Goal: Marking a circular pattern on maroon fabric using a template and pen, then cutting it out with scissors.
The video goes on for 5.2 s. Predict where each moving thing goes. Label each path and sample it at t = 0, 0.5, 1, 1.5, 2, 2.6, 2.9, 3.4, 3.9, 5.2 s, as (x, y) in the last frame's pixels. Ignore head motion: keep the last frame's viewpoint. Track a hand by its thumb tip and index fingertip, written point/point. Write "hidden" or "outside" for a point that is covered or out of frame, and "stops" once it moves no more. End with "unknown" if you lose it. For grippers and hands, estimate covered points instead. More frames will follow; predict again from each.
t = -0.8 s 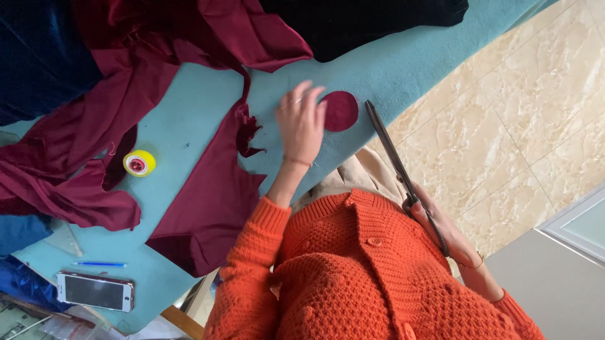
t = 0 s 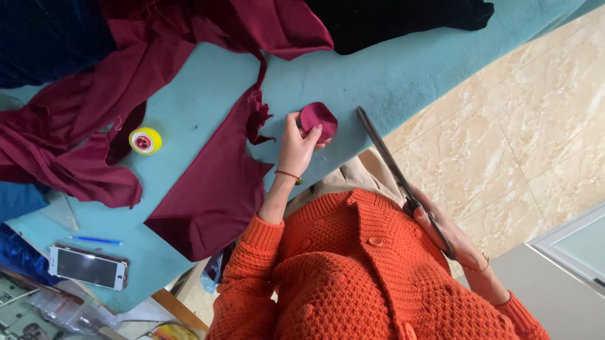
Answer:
large black tailor's scissors: (403, 181) (402, 183) (398, 185) (382, 183) (377, 182) (384, 181) (383, 179) (388, 180) (389, 174) (401, 185)
left hand: (320, 125)/(308, 118) (355, 137)/(354, 107) (325, 145)/(310, 115) (324, 143)/(310, 115) (322, 142)/(308, 114) (322, 141)/(308, 113) (321, 142)/(308, 114) (333, 129)/(328, 99) (318, 136)/(302, 105) (304, 117)/(300, 114)
right hand: (417, 207)/(402, 178) (418, 210)/(406, 185) (414, 211)/(404, 186) (387, 207)/(381, 178) (380, 202)/(375, 173) (393, 204)/(385, 177) (389, 201)/(383, 172) (396, 203)/(388, 176) (393, 197)/(387, 173) (412, 207)/(395, 187)

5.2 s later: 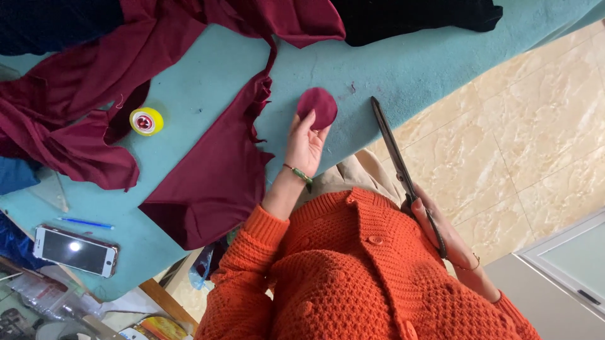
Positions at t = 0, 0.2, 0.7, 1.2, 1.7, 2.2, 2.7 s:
maroon fabric circle: (317, 109) (326, 126) (323, 127) stops
large black tailor's scissors: (406, 179) (405, 179) (404, 183) (403, 181) (404, 179) (465, 120) outside
left hand: (313, 107)/(308, 104) (321, 129)/(319, 127) (309, 135)/(311, 122) (286, 140)/(273, 123) (350, 171)/(353, 140) (324, 131)/(304, 107) (314, 129)/(307, 127)
right hand: (418, 201)/(400, 182) (414, 197)/(394, 178) (413, 202)/(396, 179) (410, 200)/(395, 176) (412, 197)/(399, 172) (467, 147)/(463, 122) outside

